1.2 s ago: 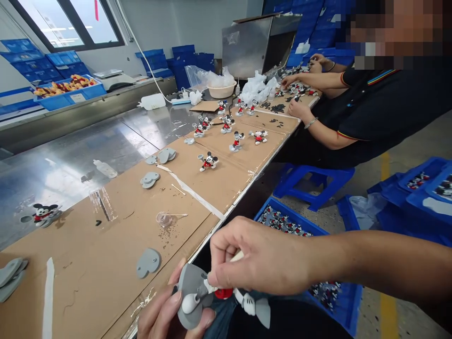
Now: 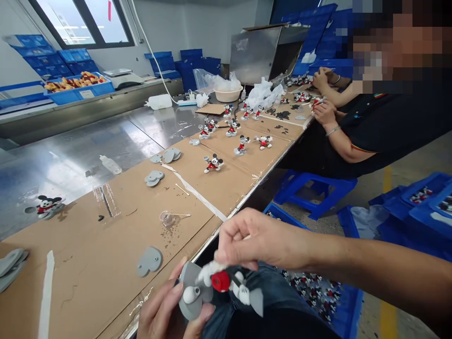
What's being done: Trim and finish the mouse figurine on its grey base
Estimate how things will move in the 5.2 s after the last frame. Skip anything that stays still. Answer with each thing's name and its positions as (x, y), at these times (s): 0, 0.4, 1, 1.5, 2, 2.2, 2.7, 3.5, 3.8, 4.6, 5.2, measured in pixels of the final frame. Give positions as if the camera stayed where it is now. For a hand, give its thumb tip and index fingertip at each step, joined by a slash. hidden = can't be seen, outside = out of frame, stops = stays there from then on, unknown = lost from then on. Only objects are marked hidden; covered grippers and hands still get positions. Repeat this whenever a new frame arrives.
mouse figurine on grey base: (219, 282) (214, 267) (214, 264) (172, 280) (91, 336) outside outside outside outside outside outside
craft knife with white taped handle: (210, 269) (246, 252) (248, 267) (211, 249) (105, 301) (101, 306) (135, 337) outside outside outside outside
left hand: (201, 296)/(183, 285) (199, 288)/(197, 286) (195, 285)/(210, 284) (158, 310)/(137, 309) outside outside outside outside outside outside outside
right hand: (208, 261)/(227, 260) (237, 255)/(244, 264) (239, 263)/(246, 275) (196, 251)/(197, 255) outside/(93, 329) outside outside outside outside outside outside

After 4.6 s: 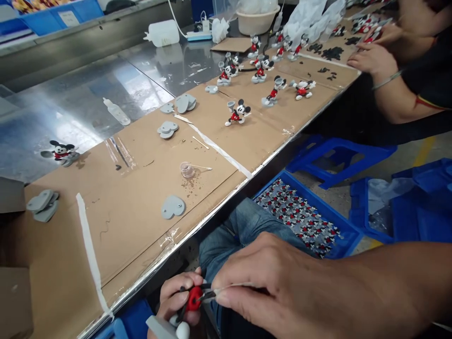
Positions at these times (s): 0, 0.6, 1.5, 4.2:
mouse figurine on grey base: (194, 299) (202, 302) (195, 307) (201, 324)
craft knife with white taped handle: (222, 290) (214, 300) (210, 298) (214, 315)
left hand: (190, 314)/(185, 298) (198, 319)/(196, 302) (190, 323)/(186, 308) outside/(197, 324)
right hand: (226, 292)/(239, 320) (237, 314)/(250, 320) (215, 300)/(220, 323) (231, 336)/(249, 338)

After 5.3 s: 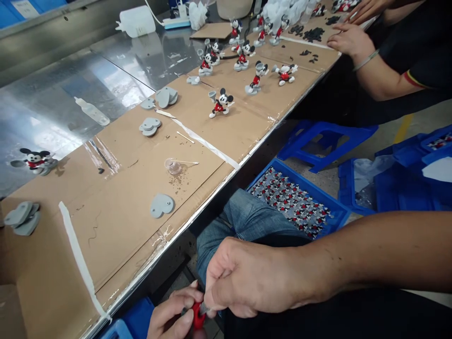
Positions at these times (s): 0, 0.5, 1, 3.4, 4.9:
craft knife with white taped handle: (208, 307) (197, 296) (201, 312) (197, 301) hidden
left hand: (189, 326)/(185, 309) (188, 331)/(183, 313) (187, 337)/(182, 314) unknown
right hand: (217, 303)/(219, 312) (201, 287)/(215, 300) (215, 310)/(203, 318) (202, 294)/(217, 314) (223, 320)/(232, 329)

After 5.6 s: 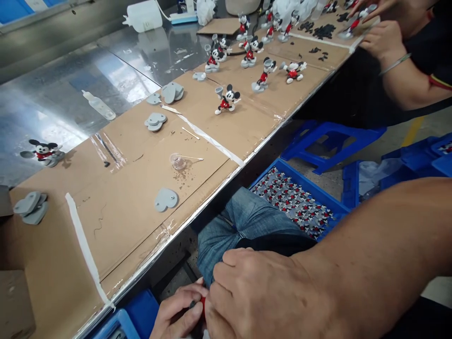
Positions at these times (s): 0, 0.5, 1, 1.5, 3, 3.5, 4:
mouse figurine on grey base: hidden (194, 307) (196, 315) (197, 322) (192, 329) (198, 325) (200, 319)
craft knife with white taped handle: hidden (195, 260) (210, 269) (213, 263) (209, 314) (200, 325) hidden

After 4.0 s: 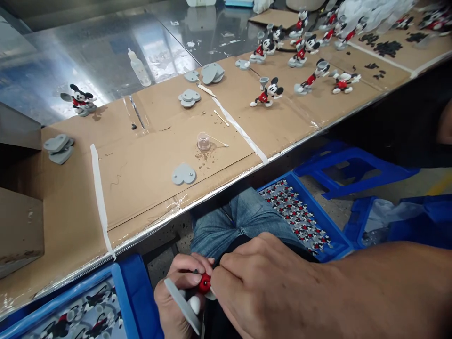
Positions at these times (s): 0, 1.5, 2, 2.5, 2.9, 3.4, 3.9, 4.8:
mouse figurine on grey base: (204, 284) hidden hidden (180, 278) (183, 282) (183, 294) (184, 299) hidden
craft knife with white taped handle: hidden (200, 285) (209, 286) (206, 266) (204, 275) (203, 292) (203, 295) (198, 280)
right hand: (231, 308)/(223, 306) (223, 292)/(228, 296) (207, 282)/(230, 303) (210, 253)/(211, 282) (210, 283)/(218, 292) (219, 299)/(224, 312) (216, 302)/(223, 318) (204, 283)/(211, 299)

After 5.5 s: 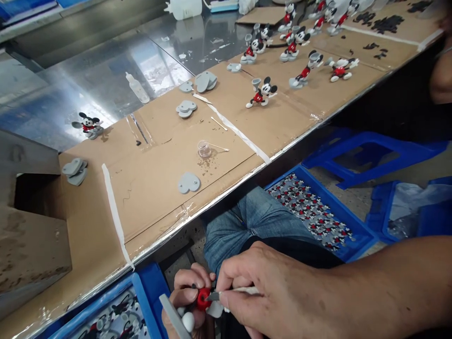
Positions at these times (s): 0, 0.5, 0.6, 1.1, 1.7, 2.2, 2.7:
mouse figurine on grey base: (203, 299) (213, 303) (215, 303) (219, 303) (226, 309) (224, 307) hidden
craft knife with white taped handle: (234, 293) (221, 286) (219, 294) (219, 292) hidden hidden hidden
left hand: (195, 317)/(194, 296) (205, 294)/(208, 287) (208, 294)/(209, 284) (211, 293)/(210, 280) (227, 303)/(217, 293) (221, 299)/(214, 287) unknown
right hand: (232, 296)/(233, 320) (231, 292)/(238, 299) (230, 296)/(238, 301) (232, 293)/(236, 297) (232, 305)/(251, 307) (234, 289)/(239, 301) (231, 307)/(249, 314)

